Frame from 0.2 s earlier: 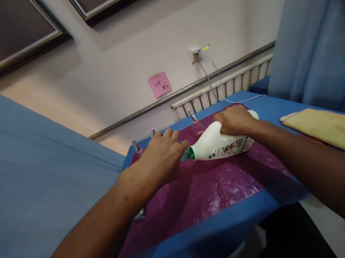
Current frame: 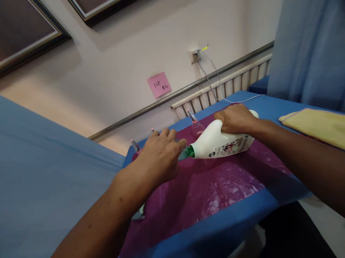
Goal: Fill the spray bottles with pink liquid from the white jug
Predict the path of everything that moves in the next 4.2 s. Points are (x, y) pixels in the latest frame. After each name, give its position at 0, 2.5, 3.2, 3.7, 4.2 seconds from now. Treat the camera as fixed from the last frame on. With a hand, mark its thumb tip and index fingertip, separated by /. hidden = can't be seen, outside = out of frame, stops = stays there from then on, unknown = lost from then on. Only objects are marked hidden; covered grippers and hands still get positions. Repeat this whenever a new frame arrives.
white jug with green spout: (224, 141) (253, 125) stops
teal spray bottle body: (184, 153) (195, 163) (194, 164) (193, 165) (191, 165)
grey and green spray head: (139, 214) (123, 231) (102, 228) (176, 139) (179, 149)
left hand: (173, 160)/(184, 147) (198, 172)/(188, 157) unknown
right hand: (222, 126)/(220, 125) (133, 221)/(128, 227) (128, 208)/(116, 209) (172, 145)/(181, 130) (182, 158)/(182, 149)

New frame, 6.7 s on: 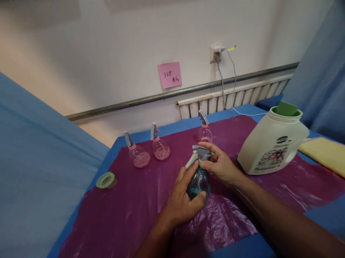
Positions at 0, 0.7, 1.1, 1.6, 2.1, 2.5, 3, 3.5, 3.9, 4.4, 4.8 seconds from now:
teal spray bottle body: (199, 184) (197, 182) (197, 182) (198, 184) (197, 181) (198, 162) (188, 142) (185, 140) stops
grey and green spray head: (201, 153) (199, 151) (200, 151) (201, 152) (199, 152) (204, 134) (187, 123) (183, 123) stops
pink spray bottle body: (161, 150) (161, 150) (161, 150) (161, 150) (161, 150) (161, 150) (161, 150) (161, 150) (161, 153) (182, 165) (198, 182)
grey and pink spray head: (154, 132) (154, 132) (154, 132) (154, 132) (154, 132) (154, 132) (154, 132) (154, 132) (155, 135) (174, 144) (195, 160)
left hand: (202, 194)/(197, 162) (199, 191)/(196, 160) (200, 192)/(197, 161) (200, 193)/(198, 161) (200, 191)/(195, 159) (185, 172)/(181, 161) (183, 174)/(184, 187) (175, 174)/(182, 170) (169, 175)/(175, 168) (168, 178)/(168, 170) (204, 191)/(192, 166)
right hand: (197, 166)/(198, 146) (201, 163)/(198, 143) (200, 163)/(198, 144) (199, 165)/(197, 148) (201, 165)/(197, 150) (198, 145)/(200, 136) (185, 131)/(186, 126) (178, 142)/(178, 132) (154, 144)/(157, 137) (172, 156)/(175, 149) (194, 171)/(193, 165)

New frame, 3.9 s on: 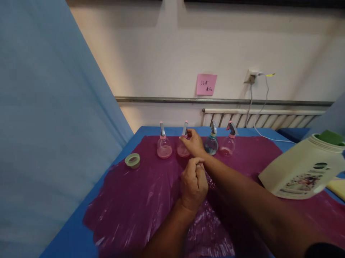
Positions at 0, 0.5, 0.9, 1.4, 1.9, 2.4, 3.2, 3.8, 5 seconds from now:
pink spray bottle body: (183, 148) (208, 162) (221, 181) (219, 184) (218, 185) (216, 184) stops
grey and pink spray head: (185, 129) (210, 139) (228, 157) (227, 162) (225, 165) (223, 163) (222, 166) (224, 172) (283, 173)
left hand: (198, 166)/(204, 161) (201, 167)/(203, 159) (227, 190)/(221, 163) (226, 192)/(224, 168) (222, 187)/(226, 175) (223, 186)/(226, 173) (222, 187)/(225, 173) (224, 182)/(225, 176) (221, 188)/(218, 170)
right hand: (181, 138)/(184, 132) (204, 150)/(205, 145) (221, 169)/(222, 163) (220, 175)/(223, 168) (220, 174)/(225, 161) (219, 176)/(226, 154) (220, 178)/(225, 153) (219, 175)/(223, 155) (255, 177)/(268, 155)

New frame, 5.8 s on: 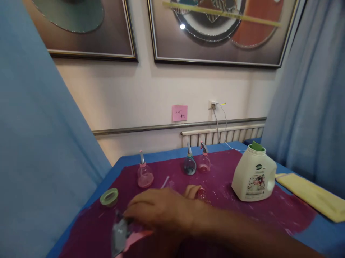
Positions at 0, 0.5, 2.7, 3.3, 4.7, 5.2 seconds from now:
white jug with green spout: (254, 174) (254, 174) (247, 176) (234, 185) (228, 189) (229, 188)
pink spray bottle body: (201, 196) (203, 203) (172, 224) (178, 211) (178, 201) (180, 196)
grey and pink spray head: (123, 235) hidden outside outside hidden hidden
left hand: (210, 194)/(206, 183) (211, 215)/(204, 186) (176, 231)/(162, 203) (180, 223)/(171, 195) (168, 216)/(180, 188) (168, 210)/(182, 185)
right hand: (134, 223)/(123, 219) outside (259, 164)/(260, 166) (241, 168)/(243, 169) (232, 171)/(234, 170) (230, 170)/(233, 170)

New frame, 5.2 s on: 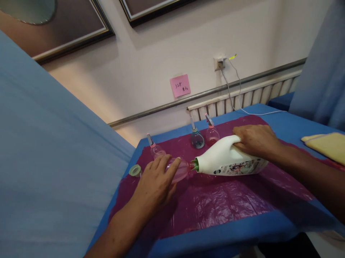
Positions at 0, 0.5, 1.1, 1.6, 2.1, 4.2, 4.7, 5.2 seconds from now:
white jug with green spout: (232, 158) (232, 157) (233, 155) (234, 155) (234, 154) (254, 149) (262, 149) (273, 148)
pink spray bottle body: (179, 170) (181, 168) (183, 164) (186, 162) (190, 163) (179, 148) stops
left hand: (170, 181)/(180, 161) (169, 178)/(182, 159) (170, 171)/(183, 156) (171, 165)/(185, 151) (177, 158)/(191, 150) (182, 156)/(174, 148) (181, 216)/(178, 198) (174, 202)/(169, 189)
right hand: (233, 141)/(237, 140) (235, 139)/(238, 138) (235, 139)/(238, 137) (236, 137)/(240, 136) (236, 137)/(240, 136) (270, 133)/(266, 138) unknown

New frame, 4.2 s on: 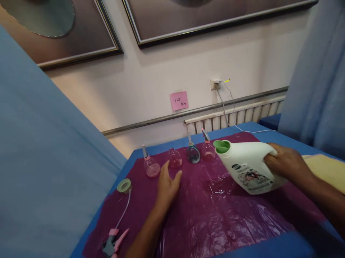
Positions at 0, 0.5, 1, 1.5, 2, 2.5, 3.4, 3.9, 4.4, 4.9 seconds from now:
white jug with green spout: (251, 167) (259, 167) (269, 168) stops
pink spray bottle body: (175, 159) (175, 159) (175, 159) (175, 159) (175, 159) (175, 159) (184, 169) (190, 175) (190, 184) (188, 191)
grey and pink spray head: (113, 244) (113, 244) (113, 244) (120, 249) (122, 234) (145, 204) (197, 128) (183, 143) (179, 151) (179, 152)
left hand: (179, 172)/(170, 162) (174, 245)/(172, 222) (166, 226)/(162, 209) (127, 239)/(125, 227) (119, 247)/(125, 238) (141, 203)/(138, 206) unknown

